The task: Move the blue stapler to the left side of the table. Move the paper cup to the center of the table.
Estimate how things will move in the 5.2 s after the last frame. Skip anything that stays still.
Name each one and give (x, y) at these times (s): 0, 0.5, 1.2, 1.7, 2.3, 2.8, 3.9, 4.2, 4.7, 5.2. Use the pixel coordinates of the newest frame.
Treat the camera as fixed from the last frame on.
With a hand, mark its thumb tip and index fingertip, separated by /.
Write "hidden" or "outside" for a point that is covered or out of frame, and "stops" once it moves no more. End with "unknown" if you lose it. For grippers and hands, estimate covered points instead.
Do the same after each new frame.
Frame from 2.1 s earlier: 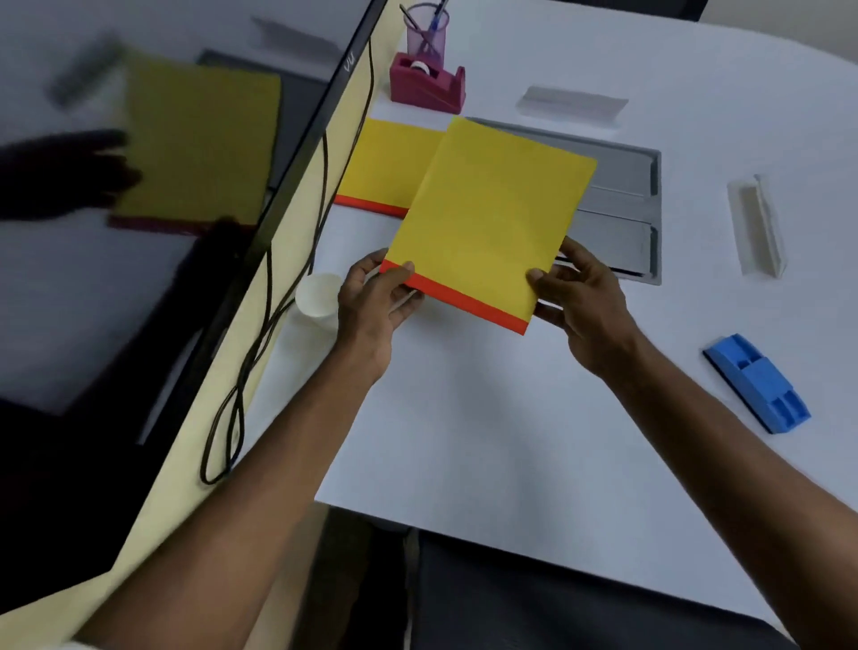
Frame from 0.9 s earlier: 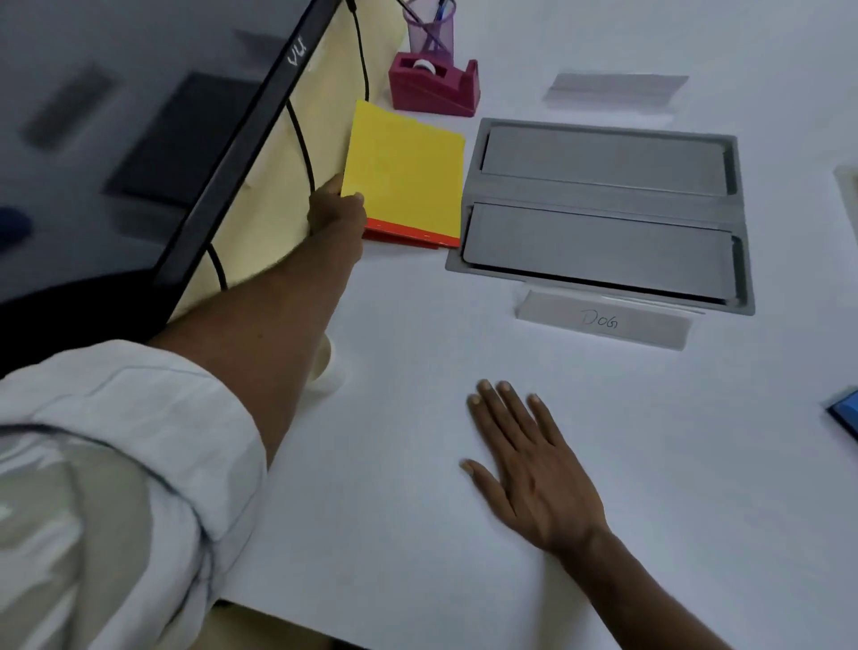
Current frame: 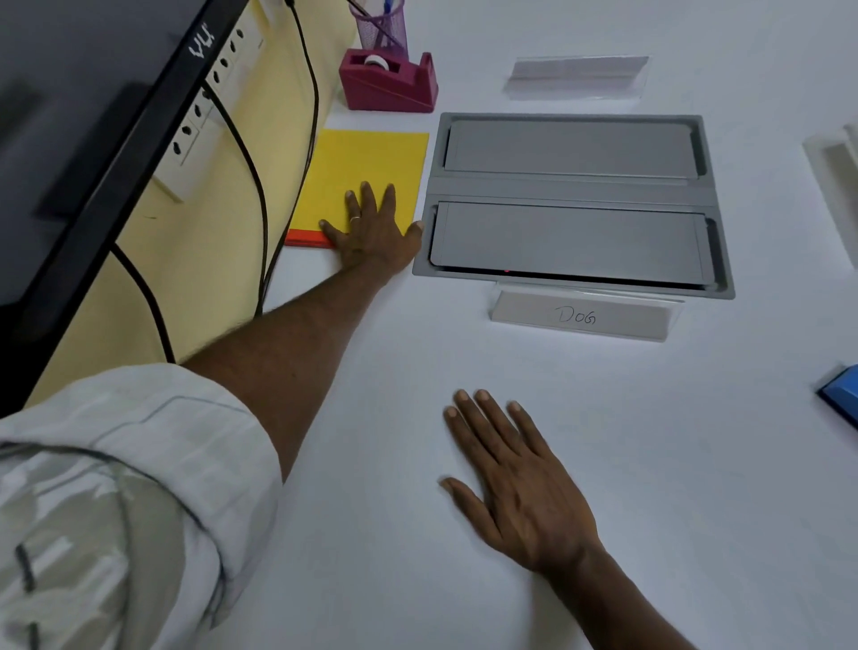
blue stapler-like board eraser: (843, 395) (843, 395) (843, 395) (811, 378) (751, 371) (570, 292) (369, 262) (348, 263) (336, 266) (333, 273)
left hand: (420, 224)/(386, 186) (415, 224)/(382, 190) (578, 259)/(561, 200) (849, 437)/outside (826, 427)/outside (571, 355)/(580, 282) (378, 298)/(346, 260) (363, 301)/(329, 261) (357, 297)/(323, 259) (261, 408)/(217, 370)
right hand: (453, 474)/(459, 406) (455, 473)/(459, 406) (503, 485)/(504, 408) outside outside (659, 372)/(656, 301) (417, 306)/(409, 269) (401, 308)/(390, 264) (375, 315)/(369, 282) (306, 372)/(294, 339)

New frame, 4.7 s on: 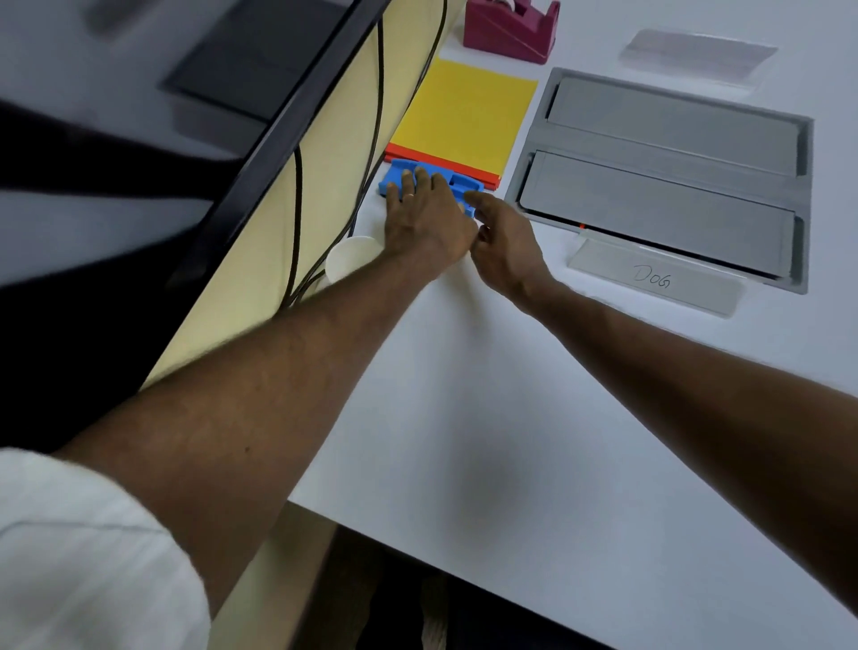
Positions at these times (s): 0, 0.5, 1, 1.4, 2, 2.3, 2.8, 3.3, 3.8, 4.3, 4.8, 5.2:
white paper cup: (353, 260) (353, 260) (353, 267) (355, 263) (409, 237) (510, 275) (659, 352) stops
white paper cup: hidden hidden hidden hidden hidden (357, 272) (357, 272) (357, 272) (357, 272) (359, 274) (369, 277) (372, 285)
left hand: (457, 209)/(430, 169) (372, 275)/(339, 234) (365, 307)/(312, 263) (351, 294)/(302, 249) (402, 282)/(342, 222) (514, 314)/(480, 256) (634, 384)/(628, 332) (621, 368)/(599, 299) (362, 306)/(337, 273) (344, 283)/(345, 265) (373, 279)/(341, 274) (356, 300)/(340, 279)
right hand: (472, 228)/(470, 198) (406, 260)/(399, 230) (372, 283)/(369, 238) (378, 287)/(371, 229) (458, 257)/(464, 197) (567, 300)/(570, 243) (708, 382)/(696, 336) (713, 364)/(708, 296) (454, 288)/(453, 250) (402, 267)/(395, 252) (400, 276)/(405, 259) (389, 283)/(405, 270)

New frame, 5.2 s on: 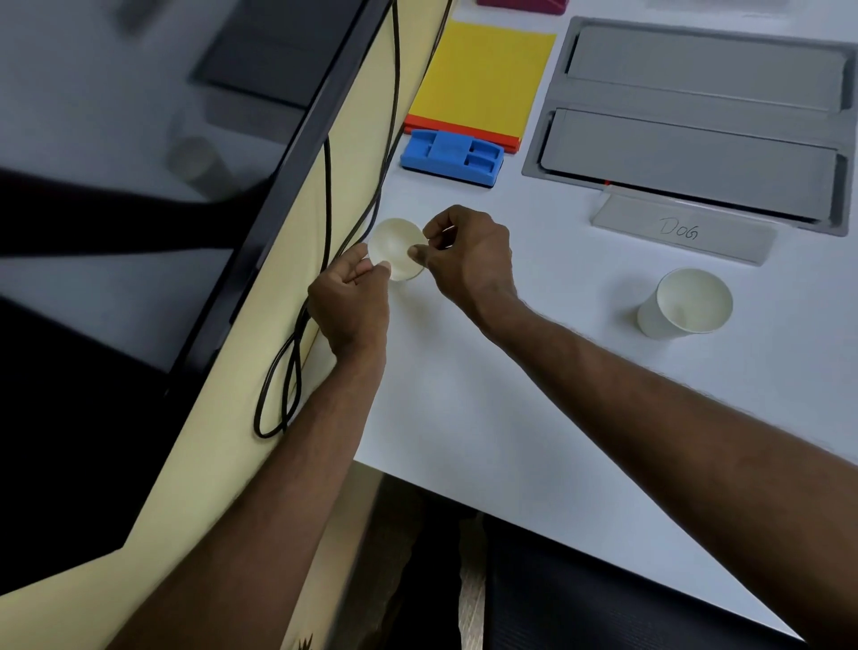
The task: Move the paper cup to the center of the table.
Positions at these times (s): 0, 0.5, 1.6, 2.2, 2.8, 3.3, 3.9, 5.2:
white paper cup: (397, 251) (397, 245) outside hidden hidden hidden outside outside
left hand: (383, 265)/(366, 247) (370, 250)/(363, 235) (846, 344)/(814, 177) unknown
right hand: (413, 248)/(427, 235) (417, 234)/(430, 219) outside unknown

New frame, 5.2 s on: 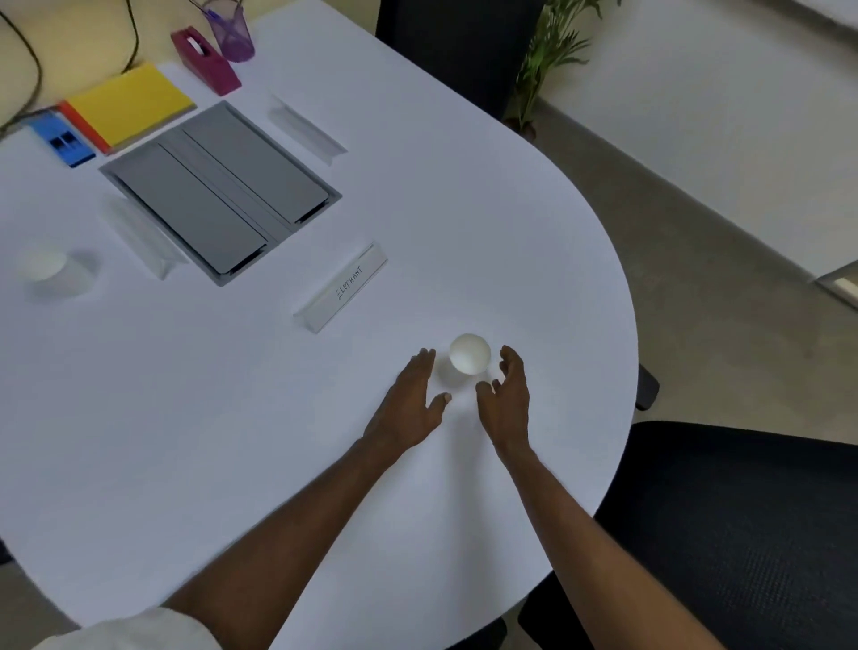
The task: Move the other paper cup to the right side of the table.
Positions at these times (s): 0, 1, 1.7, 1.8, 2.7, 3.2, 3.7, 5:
left hand: (447, 391)/(426, 348) outside outside outside outside outside outside outside
right hand: (487, 391)/(506, 352) outside outside outside outside outside outside outside

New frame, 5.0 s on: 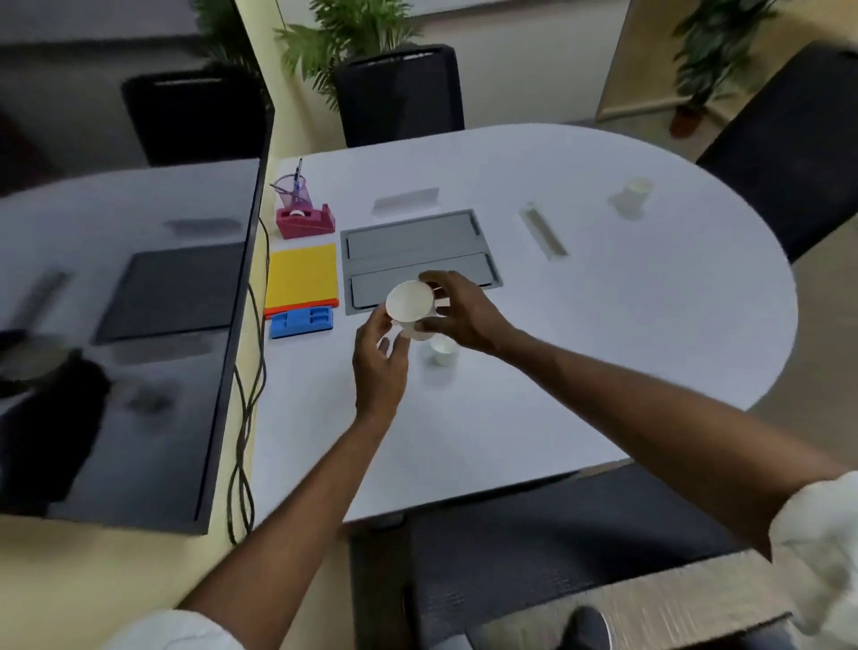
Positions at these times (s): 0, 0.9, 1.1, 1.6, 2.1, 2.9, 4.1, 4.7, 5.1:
white paper cup: (412, 308) outside outside outside outside outside outside outside outside
left hand: (406, 335)/(386, 306) outside outside outside outside outside outside outside outside
right hand: (420, 330)/(427, 282) outside outside outside outside outside outside outside outside

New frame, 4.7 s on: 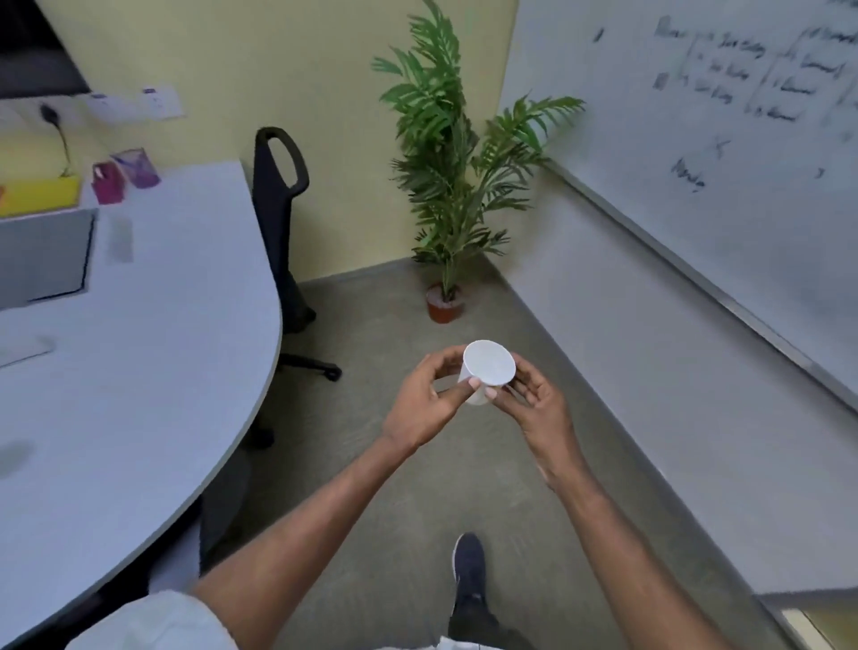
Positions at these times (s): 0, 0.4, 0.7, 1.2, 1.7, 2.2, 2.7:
white paper cup: (485, 370) (416, 266) (334, 232) (238, 206) (175, 189) (164, 197) (175, 204)
left hand: (477, 374)/(469, 346) (414, 269)/(394, 254) (337, 234)/(317, 224) (236, 204)/(215, 204) (182, 189)/(156, 194) (170, 192)/(156, 199) (177, 198)/(166, 209)
right hand: (484, 388)/(497, 352) (420, 281)/(417, 251) (344, 246)/(339, 221) (247, 216)/(237, 197) (195, 192)/(174, 186) (181, 198)/(164, 198) (191, 207)/(174, 204)

